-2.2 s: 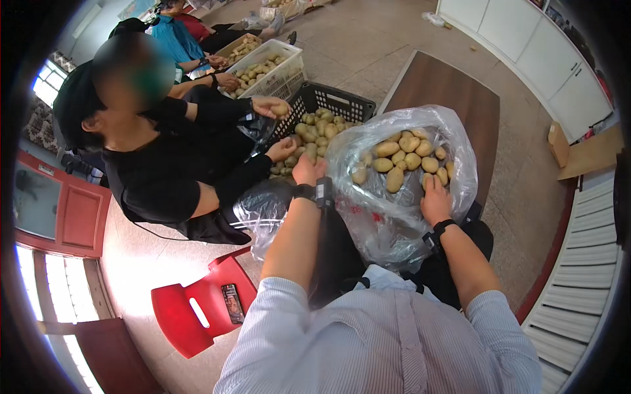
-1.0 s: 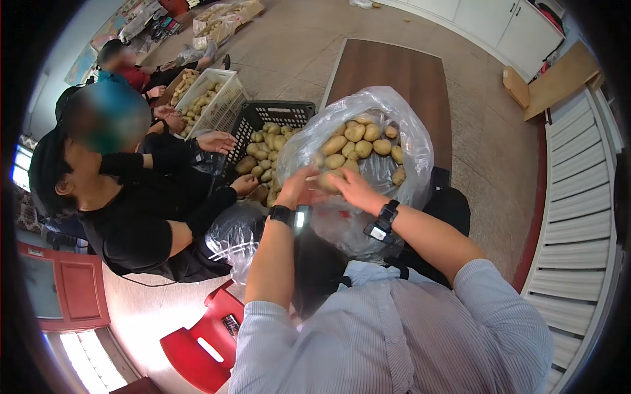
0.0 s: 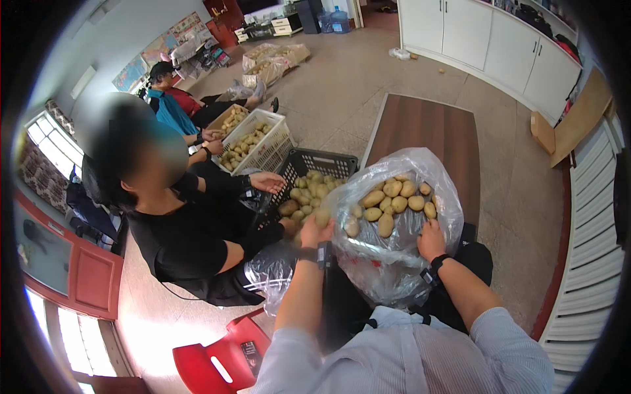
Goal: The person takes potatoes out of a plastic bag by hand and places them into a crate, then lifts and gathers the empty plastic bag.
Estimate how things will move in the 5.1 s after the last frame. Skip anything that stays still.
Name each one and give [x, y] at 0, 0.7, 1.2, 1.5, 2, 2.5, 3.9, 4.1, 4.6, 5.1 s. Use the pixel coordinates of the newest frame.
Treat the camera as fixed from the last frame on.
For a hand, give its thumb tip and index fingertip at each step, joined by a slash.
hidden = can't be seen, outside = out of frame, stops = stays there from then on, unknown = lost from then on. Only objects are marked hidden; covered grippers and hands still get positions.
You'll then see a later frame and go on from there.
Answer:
yellow potato: [321, 217] [305, 225] hidden hidden hidden hidden hidden hidden hidden hidden
yellow potato: [419, 229] [421, 234] [416, 239] [389, 233] [365, 225] [337, 212] [308, 221] [307, 222] hidden hidden
yellow potato: [416, 203] [416, 203] [416, 203] [416, 203] [416, 203] [416, 202] [407, 226] [407, 232] [407, 240] [382, 223]
left hand: [317, 213]/[321, 211] [316, 222]/[311, 222] [314, 217]/[316, 216] [339, 214]/[341, 215] [360, 218]/[364, 221] [330, 209]/[334, 208] [319, 219]/[309, 222] [320, 220]/[309, 226] [314, 222]/[307, 228] [331, 211]/[335, 213]
right hand: [420, 237]/[425, 226] [417, 243]/[420, 236] [413, 241]/[414, 230] [384, 230]/[387, 224] [369, 220]/[369, 215] [418, 220]/[421, 203] [415, 232]/[412, 223] [414, 238]/[410, 230] [411, 249]/[410, 234] [377, 227]/[384, 226]

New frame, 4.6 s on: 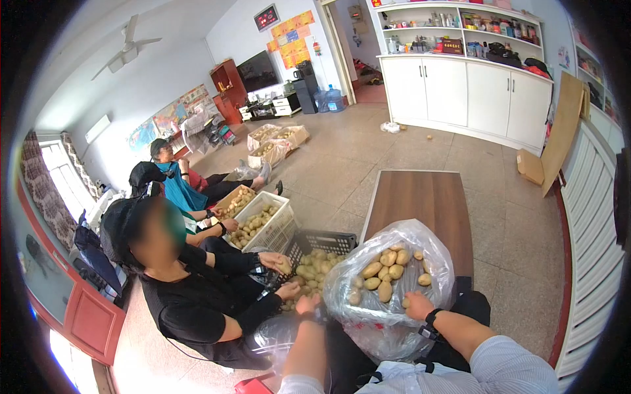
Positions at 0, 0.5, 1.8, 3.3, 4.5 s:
yellow potato: [406, 302] [381, 290] [318, 289] hidden hidden
yellow potato: [424, 280] [424, 280] hidden [411, 298] [348, 290]
left hand: [318, 295]/[312, 300] [333, 283]/[337, 285] [312, 286]/[316, 283] [313, 295]/[308, 297] [341, 282]/[349, 286]
right hand: [408, 309]/[407, 296] [375, 294]/[381, 293] [422, 278]/[424, 262] [407, 303]/[413, 295] [355, 288]/[354, 284]

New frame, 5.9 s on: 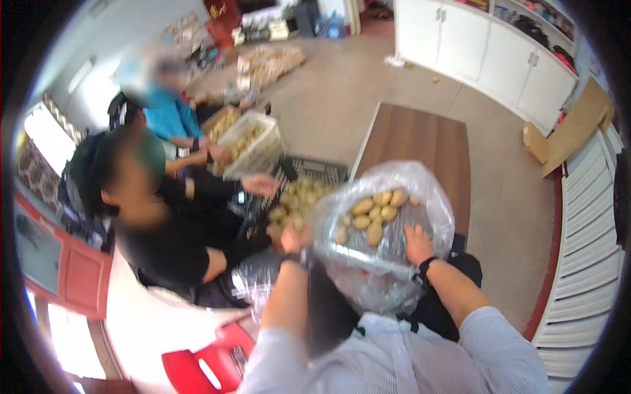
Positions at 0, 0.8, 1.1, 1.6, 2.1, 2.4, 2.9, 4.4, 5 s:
yellow potato: hidden [396, 242] [377, 242] [349, 250] [319, 236] [307, 234] [301, 231] hidden hidden
oblong yellow potato: [375, 232] [375, 232] [375, 232] [375, 232] [375, 232] [374, 233] [376, 235] [349, 225] [323, 226]
left hand: [309, 226]/[298, 225] [289, 225]/[291, 225] [308, 221]/[312, 222] [320, 222]/[325, 225] [317, 221]/[325, 228] [298, 221]/[304, 223] [305, 234]/[294, 229] [335, 224]/[337, 226] [315, 214]/[323, 218]
right hand: [411, 242]/[408, 228] [392, 249]/[399, 235] [376, 239]/[376, 244] [349, 243]/[353, 254] [335, 247]/[337, 236] [371, 251]/[369, 236] [375, 244]/[374, 230] [355, 231]/[352, 225] [357, 228]/[357, 213]

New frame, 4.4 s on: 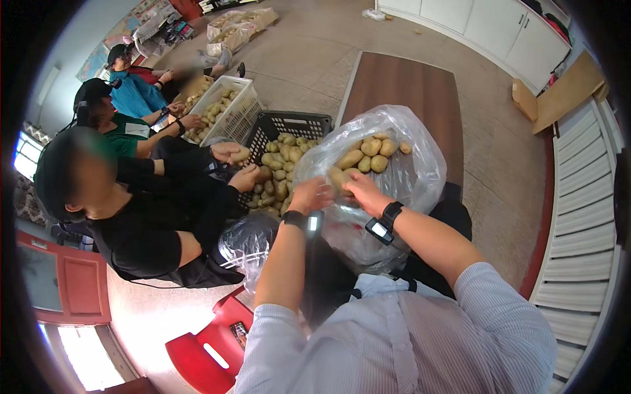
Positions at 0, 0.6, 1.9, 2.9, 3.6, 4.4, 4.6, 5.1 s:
oblong yellow potato: [338, 178] [307, 183] [281, 187] hidden hidden hidden hidden hidden
yellow potato: hidden hidden hidden [384, 200] [328, 191] [292, 182] hidden hidden
yellow potato: hidden hidden hidden hidden [392, 189] [388, 188] [388, 192] [386, 203]
left hand: [322, 179]/[324, 180] [299, 169]/[308, 173] [271, 180]/[282, 186] [299, 180]/[302, 180] [319, 177]/[325, 180] [285, 179]/[291, 179] [289, 181]/[290, 185] [290, 188]/[280, 197]
right hand: [345, 185]/[341, 178] [346, 181]/[345, 165] [382, 199]/[383, 174] [378, 189]/[379, 190] [331, 192]/[331, 179] [392, 193]/[390, 181] [391, 197]/[387, 187] [389, 209]/[387, 195]

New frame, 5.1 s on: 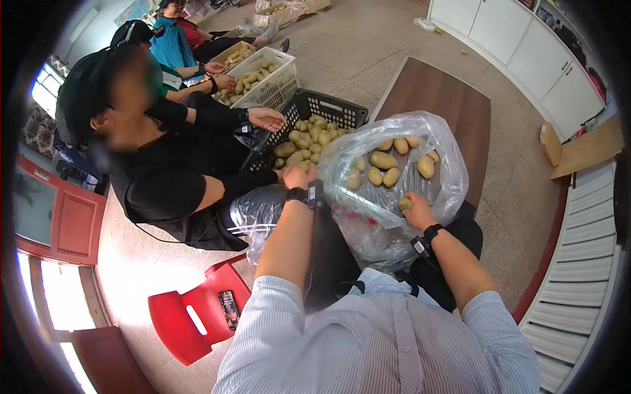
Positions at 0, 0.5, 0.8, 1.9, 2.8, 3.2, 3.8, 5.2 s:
yellow potato: [404, 204] [399, 190] [365, 170] hidden hidden hidden hidden hidden
yellow potato: hidden hidden hidden hidden [386, 188] [386, 187] hidden [322, 161]
left hand: [315, 168]/[302, 174] [312, 159]/[316, 161] [340, 160]/[343, 165] [333, 156]/[336, 160] [342, 173]/[343, 168] [342, 169]/[337, 165] [371, 189]/[371, 187] [320, 157]/[324, 155]
right hand: [405, 210]/[406, 197] [396, 194]/[397, 187] [366, 175]/[365, 170] [354, 182]/[360, 158] [386, 195]/[393, 179] [393, 191]/[390, 179] [392, 194]/[386, 179] [406, 206]/[407, 194]

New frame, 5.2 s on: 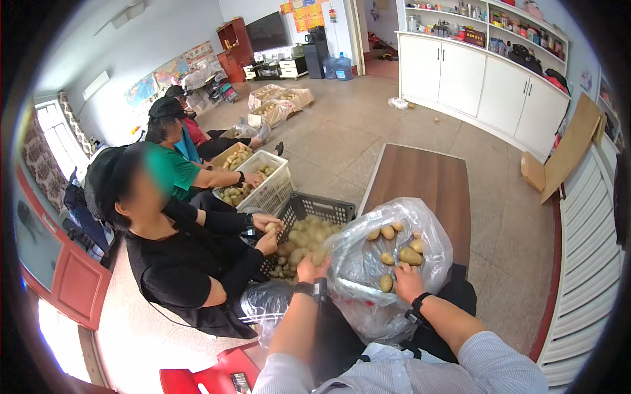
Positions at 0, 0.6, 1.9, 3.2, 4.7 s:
yellow potato: [387, 259] [387, 259] [361, 269] [311, 257] hidden
yellow potato: [385, 283] [385, 283] [385, 283] [385, 283] [364, 273]
left hand: [316, 253]/[320, 251] [314, 261]/[301, 262] [339, 253]/[344, 260] [310, 256]/[309, 255] [332, 255]/[337, 259]
right hand: [397, 283]/[396, 272] [402, 282]/[402, 273] [364, 266]/[368, 263] [392, 273]/[387, 265] [363, 274]/[362, 270]

